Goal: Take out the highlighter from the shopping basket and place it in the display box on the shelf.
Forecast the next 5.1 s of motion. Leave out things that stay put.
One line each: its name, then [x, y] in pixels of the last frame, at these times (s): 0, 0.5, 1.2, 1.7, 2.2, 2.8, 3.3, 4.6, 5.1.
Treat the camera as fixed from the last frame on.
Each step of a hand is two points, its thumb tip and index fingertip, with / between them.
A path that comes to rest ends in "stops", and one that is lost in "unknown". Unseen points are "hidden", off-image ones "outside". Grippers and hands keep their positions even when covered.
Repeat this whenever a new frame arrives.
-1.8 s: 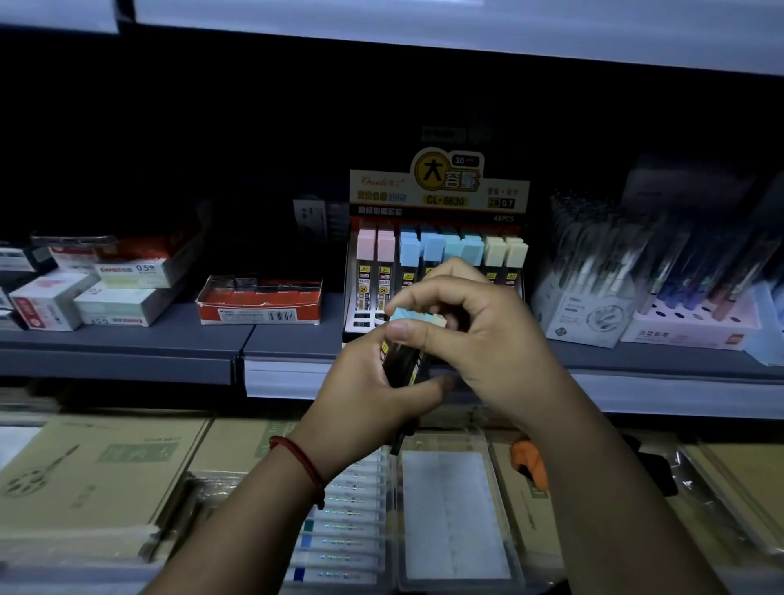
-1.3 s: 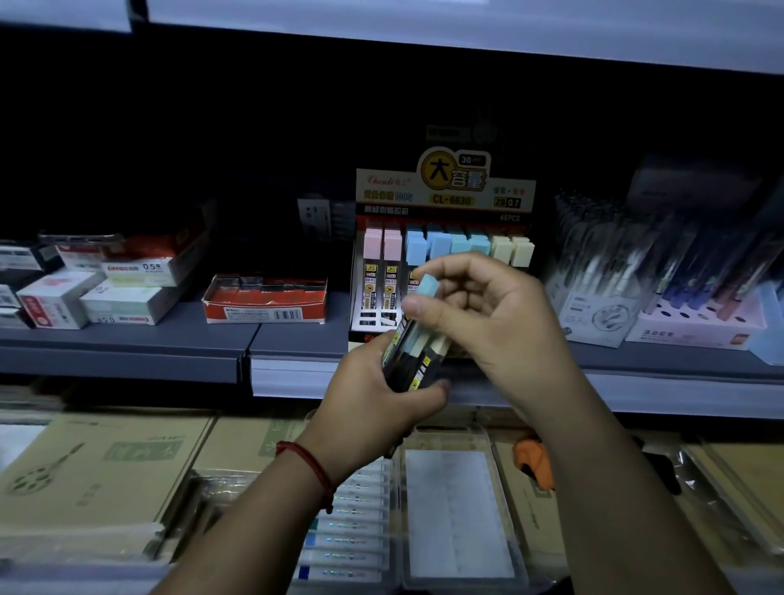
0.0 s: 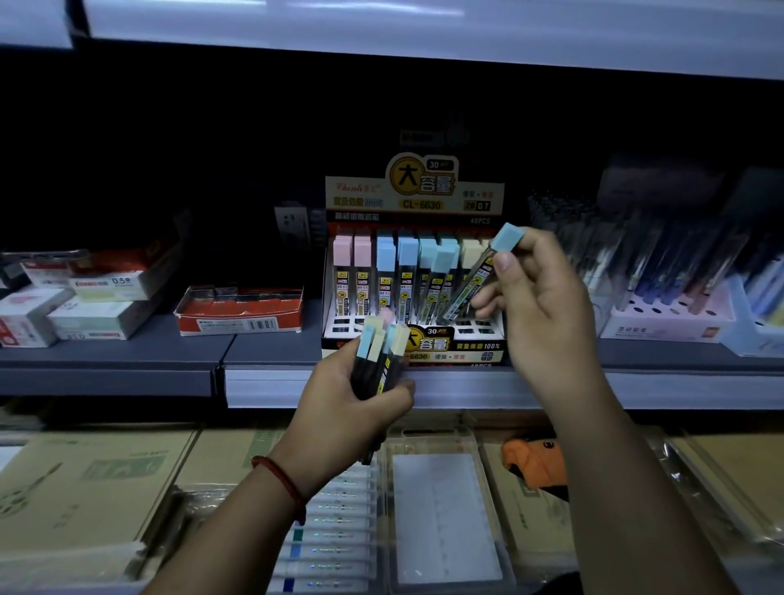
bunch of pastel-capped lead refill tubes: [375, 373] [376, 373] [365, 364] [354, 357] [351, 359] [370, 365] [369, 366] [374, 393] [382, 406]
blue-capped lead refill tube: [480, 274] [455, 284] [460, 279] stops
yellow-capped lead refill tube: [390, 368] [388, 369] [372, 359] [373, 348] [509, 272] [480, 286] hidden [480, 281] [480, 281]
yellow-capped lead refill tube: hidden hidden hidden hidden hidden hidden hidden [371, 378] [390, 370]
left hand: [406, 382]/[402, 367] [409, 382]/[402, 366] [409, 366]/[392, 358] [417, 359]/[403, 350] [405, 353]/[387, 362] [421, 367]/[407, 367] [415, 358]/[402, 378] [431, 394]/[397, 425] [437, 422]/[409, 422]
right hand: [504, 252]/[488, 248] [470, 270]/[460, 262] [422, 288]/[425, 300] [395, 310]/[404, 330] [551, 245]/[533, 239] [488, 269]/[495, 239] [406, 300]/[405, 292] [395, 329]/[386, 328] [417, 321]/[414, 326]

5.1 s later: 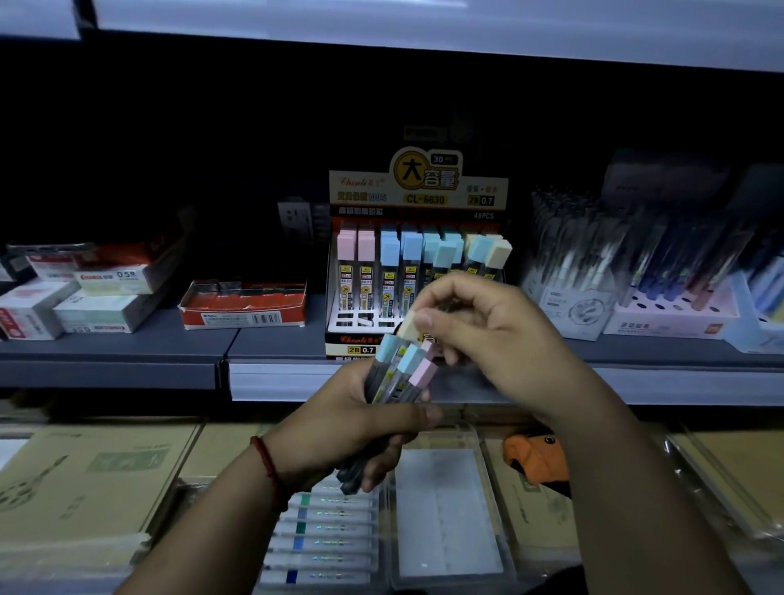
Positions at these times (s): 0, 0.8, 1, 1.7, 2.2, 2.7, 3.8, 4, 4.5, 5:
bunch of pastel-capped lead refill tubes: [386, 399] [388, 381] [389, 382] [383, 380] [380, 374] [387, 374] [383, 386] stops
yellow-capped lead refill tube: [394, 362] [558, 265] [526, 272] [500, 271] [500, 271] [500, 271] hidden hidden hidden hidden
yellow-capped lead refill tube: hidden hidden hidden hidden [383, 360] [390, 365] [504, 278] [494, 276] [483, 273] [481, 286]
left hand: [440, 415]/[412, 415] [435, 383]/[421, 392] [437, 383]/[418, 400] [431, 381]/[421, 390] [434, 380]/[409, 404] [437, 379]/[415, 384] [426, 383]/[425, 377] stops
right hand: [421, 315]/[418, 319] [593, 245]/[593, 232] [556, 251]/[551, 237] [514, 266]/[522, 237] [406, 312]/[403, 318] [406, 316]/[411, 334] [544, 244]/[519, 217] [535, 243]/[513, 206] [510, 244]/[495, 208] [502, 253]/[484, 230]

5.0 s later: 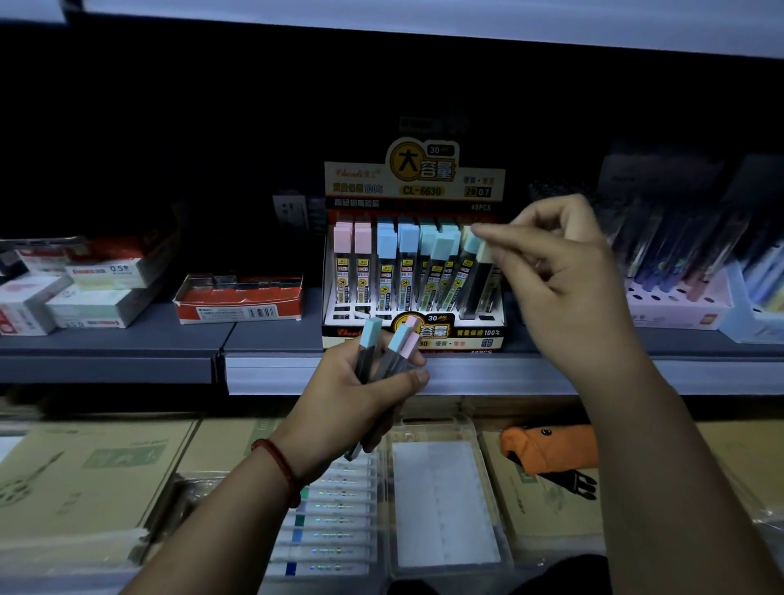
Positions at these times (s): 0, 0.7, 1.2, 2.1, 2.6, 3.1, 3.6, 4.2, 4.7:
bunch of pastel-capped lead refill tubes: [379, 374] [361, 367] [302, 359] [263, 343] [272, 343] [264, 332] [269, 337] hidden hidden
yellow-capped lead refill tube: [478, 277] [478, 258] stops
pink-capped lead refill tube: [392, 366] [382, 375] [399, 243] [343, 269] [337, 270] stops
pink-capped lead refill tube: hidden hidden [313, 353] [270, 331] [288, 323] [374, 262] [352, 274] [354, 270] [356, 266]
blue-capped lead refill tube: hidden [367, 357] [302, 348] [264, 336] [280, 334] [277, 330] [285, 333] [328, 326] [364, 331]
blue-capped lead refill tube: [364, 366] [348, 358] [282, 352] [240, 344] [251, 342] [256, 340] [251, 333] [284, 334] [311, 338]
left hand: [421, 370]/[418, 368] [418, 357]/[412, 402] [345, 337]/[364, 343] [284, 306]/[297, 340] [298, 314]/[322, 340] [291, 305]/[314, 293] [280, 319]/[279, 300] [324, 314]/[339, 294] [364, 325]/[374, 330]
right hand: [499, 243]/[481, 220] [409, 303]/[400, 311] [455, 205]/[435, 213] [366, 228]/[359, 249] [325, 256]/[325, 234] [416, 222]/[411, 207] [380, 247]/[363, 239] [347, 272]/[346, 263] [387, 293]/[390, 265]

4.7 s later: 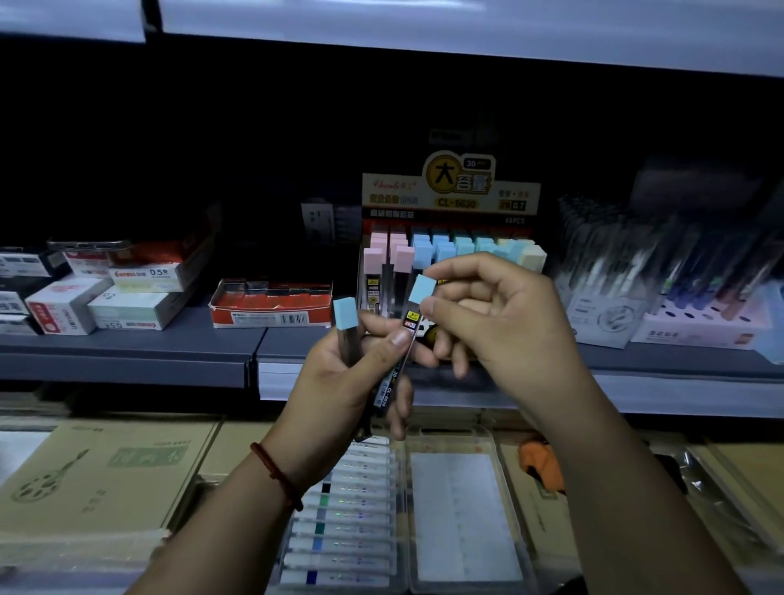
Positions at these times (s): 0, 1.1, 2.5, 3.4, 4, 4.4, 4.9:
blue-capped lead refill tube: [403, 342] [491, 277] hidden hidden hidden hidden hidden
blue-capped lead refill tube: [350, 347] [371, 360] [474, 282] [482, 278] [489, 278] [466, 288] [440, 290]
left hand: [405, 336]/[411, 341] [413, 348]/[423, 370] [453, 308]/[451, 281] [431, 349]/[450, 320] [428, 348]/[451, 323] [431, 349]/[447, 320] [379, 378]/[379, 326]
right hand: [427, 305]/[430, 277] [524, 258]/[519, 242] [492, 255]/[494, 220] [510, 251]/[501, 220] [524, 253]/[520, 227] [487, 277]/[478, 228] [430, 317]/[420, 286]

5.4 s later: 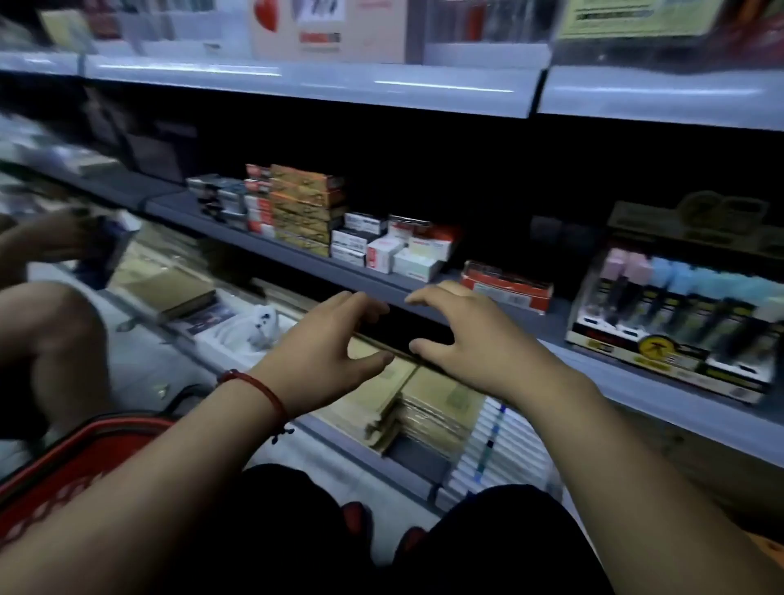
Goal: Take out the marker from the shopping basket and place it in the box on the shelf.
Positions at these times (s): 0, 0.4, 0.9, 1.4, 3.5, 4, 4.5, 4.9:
left hand: [393, 354]/[387, 312] [174, 401]/[157, 359] outside/[53, 560] outside outside outside outside outside/[111, 592]
right hand: [407, 337]/[403, 292] [214, 384]/[199, 343] [131, 547]/[110, 509] outside unknown

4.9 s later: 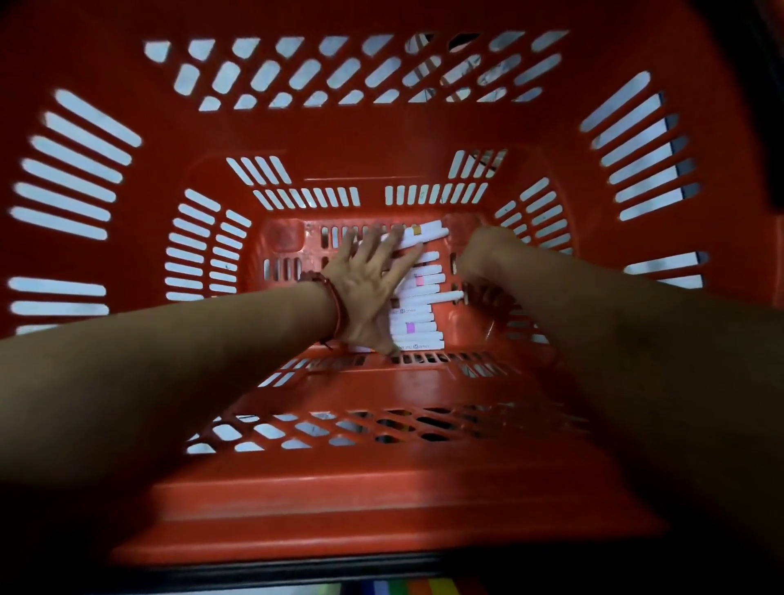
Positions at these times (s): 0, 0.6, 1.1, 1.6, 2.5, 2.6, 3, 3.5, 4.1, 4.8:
bunch of white markers: [407, 292] [419, 241] [422, 227] [521, 60] hidden hidden hidden hidden outside outside
left hand: [404, 349]/[416, 238] [413, 266]/[432, 203] [404, 240]/[419, 200] [556, 140]/[544, 57] unknown
right hand: [460, 265]/[471, 276] [466, 263]/[468, 247] [463, 253]/[460, 237] [597, 181]/[564, 213] unknown

